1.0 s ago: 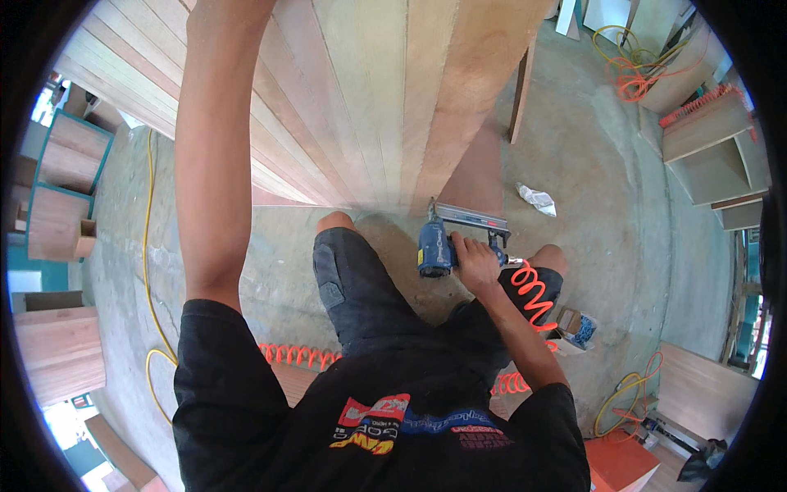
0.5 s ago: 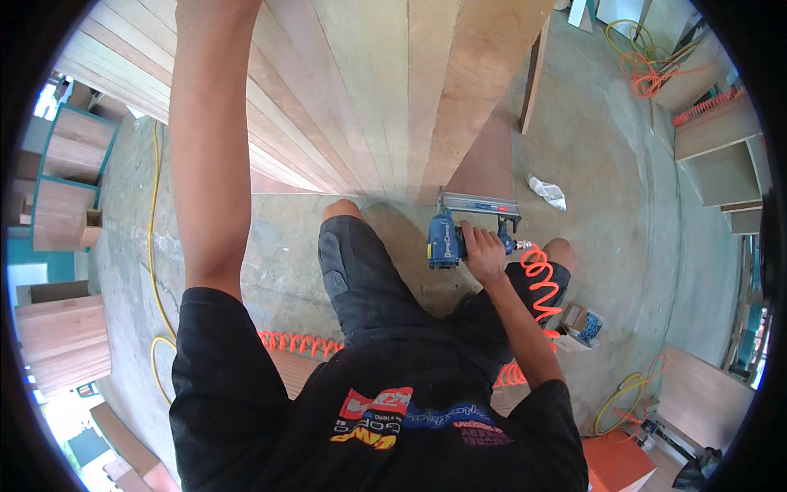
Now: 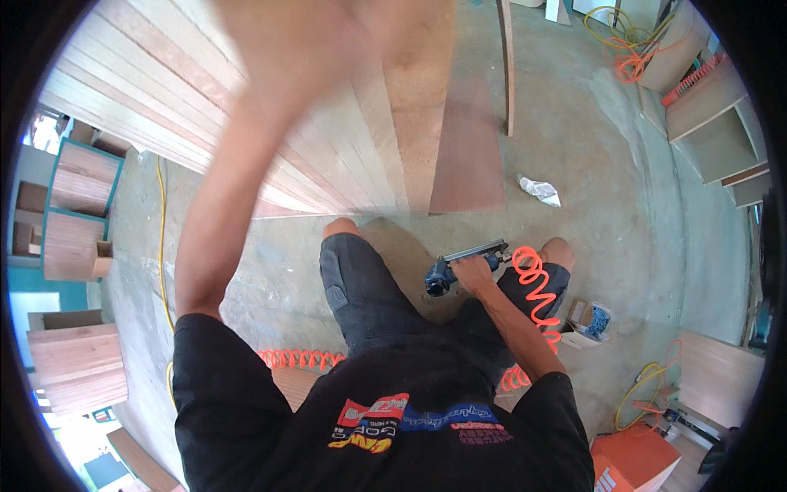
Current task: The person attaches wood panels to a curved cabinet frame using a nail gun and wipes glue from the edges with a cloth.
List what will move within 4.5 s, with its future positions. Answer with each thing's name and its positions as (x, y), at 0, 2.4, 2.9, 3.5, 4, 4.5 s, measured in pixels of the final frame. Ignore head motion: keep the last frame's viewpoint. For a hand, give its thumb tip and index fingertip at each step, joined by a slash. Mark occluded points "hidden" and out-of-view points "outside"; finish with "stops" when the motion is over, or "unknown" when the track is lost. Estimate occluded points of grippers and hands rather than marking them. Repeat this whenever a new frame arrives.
blue pneumatic nail gun: (460, 266) (566, 255) stops
white plastic glue bag: (540, 191) (540, 191) (543, 194) (565, 194) (689, 250) (748, 284)
right hand: (459, 269)/(458, 261) (547, 251)/(556, 252) (525, 196)/(527, 183) (567, 213)/(559, 207) (667, 211)/(641, 204) (746, 224)/(718, 236)

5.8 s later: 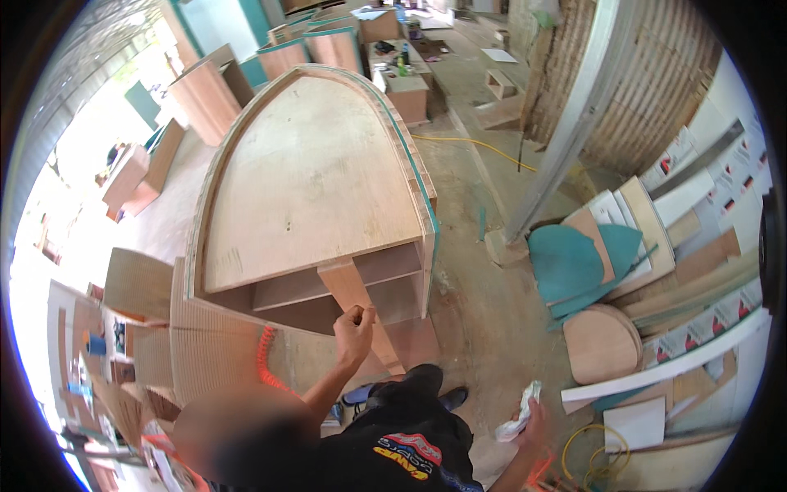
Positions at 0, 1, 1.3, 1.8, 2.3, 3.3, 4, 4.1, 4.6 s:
white plastic glue bag: (520, 415) (490, 222) (491, 232) (507, 218) (500, 244) (470, 247) (460, 234) (452, 229) (447, 219)
left hand: (369, 305)/(368, 322) (507, 238)/(483, 238) (499, 238)/(487, 239) (522, 244)/(509, 249) (512, 275)/(503, 270) (435, 243)/(410, 231) (431, 241)/(418, 229) stops
right hand: (532, 397)/(525, 394) (488, 201)/(478, 206) (489, 216)/(470, 211) (500, 199)/(482, 199) (506, 224)/(481, 222) (445, 220)/(435, 206) (437, 216)/(432, 206) (438, 222)/(433, 210) (439, 221)/(435, 201)

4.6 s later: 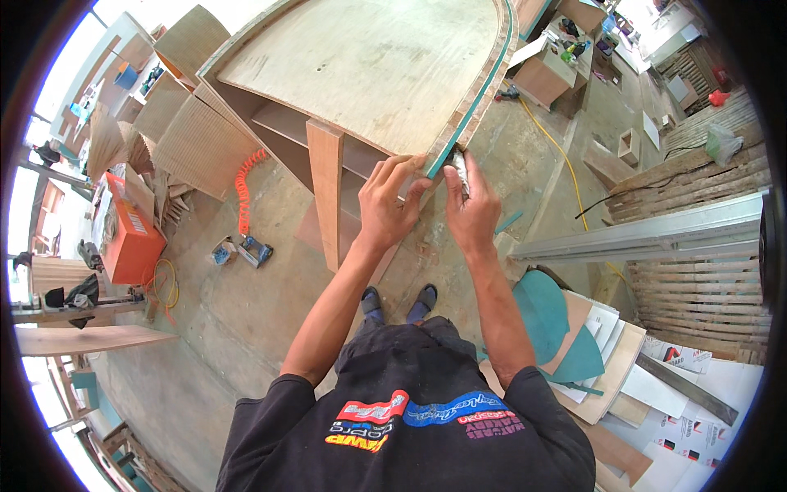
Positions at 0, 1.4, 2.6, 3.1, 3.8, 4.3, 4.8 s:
white plastic glue bag: (460, 176) (445, 195) (424, 220) (418, 225) (412, 234) stops
left hand: (428, 180)/(424, 158) (432, 182)/(423, 159) (384, 217)/(396, 216) (384, 217)/(395, 216) (399, 228)/(400, 210) (398, 228)/(396, 222) (396, 227)/(393, 222)
right hand: (451, 169)/(466, 152) (439, 187)/(451, 172) (419, 216)/(422, 211) (414, 221)/(417, 216) (410, 230)/(412, 224) (408, 233)/(409, 228) (405, 236)/(407, 231)

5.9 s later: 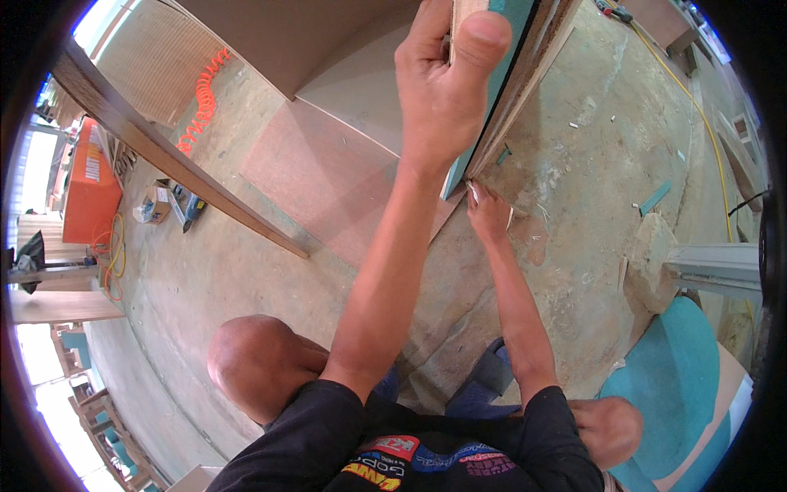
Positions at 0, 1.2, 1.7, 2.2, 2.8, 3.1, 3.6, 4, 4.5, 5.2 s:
white plastic glue bag: (475, 194) (453, 223) (451, 216) (449, 218) (449, 217) (442, 226) (445, 219) (444, 217) (438, 225) (440, 225)
left hand: (480, 13)/outside (452, 25)/(415, 70) (452, 20)/(414, 69) (441, 18)/(406, 70) (446, 17)/(407, 68) (442, 20)/(407, 68) (445, 18)/(408, 70) (445, 18)/(405, 68) (453, 20)/(412, 70) (465, 23)/(417, 69)
right hand: (471, 190)/(474, 181) (464, 201)/(462, 196) (466, 190)/(463, 184) (459, 185)/(455, 187) (458, 187)/(456, 186) (453, 194)/(450, 195) (458, 184)/(454, 187) (459, 183)/(456, 184) (452, 192)/(450, 192) (455, 190)/(451, 190)

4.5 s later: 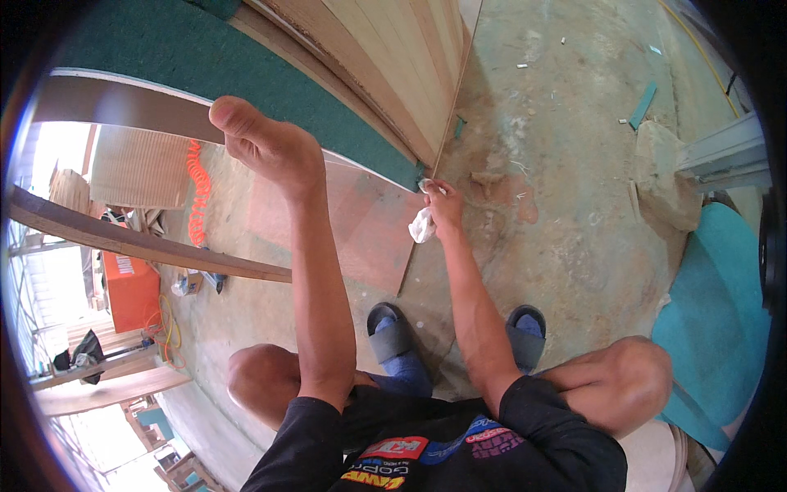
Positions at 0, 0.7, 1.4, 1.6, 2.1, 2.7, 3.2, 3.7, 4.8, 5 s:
white plastic glue bag: (423, 218) (425, 216) (426, 212) (427, 217) (443, 208) hidden hidden hidden hidden hidden
left hand: (212, 111)/(253, 132) (218, 107)/(255, 130) (218, 108)/(256, 130) (220, 102)/(258, 126) (257, 103)/(290, 105) (314, 95)/(315, 115) (310, 84)/(316, 107) (317, 84)/(321, 106) (306, 87)/(313, 108) (308, 91)/(311, 114)
right hand: (425, 182)/(424, 183) (426, 179)/(423, 181) (428, 177)/(426, 180) (425, 182)/(424, 184) (444, 143)/(438, 136) unknown

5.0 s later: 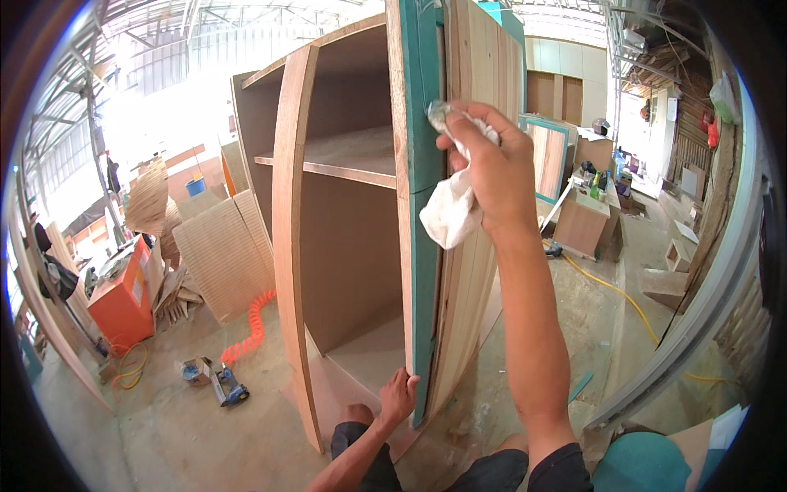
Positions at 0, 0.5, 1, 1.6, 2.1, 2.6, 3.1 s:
white plastic glue bag: (454, 191) (453, 146) (441, 266) (431, 372) (436, 382) (425, 376) (418, 410)
right hand: (453, 112)/(445, 108) (439, 70)/(440, 69) (447, 204)/(440, 200) (437, 335)/(433, 333) (438, 354)/(437, 347) (432, 342)/(430, 336) (427, 383)/(424, 380)

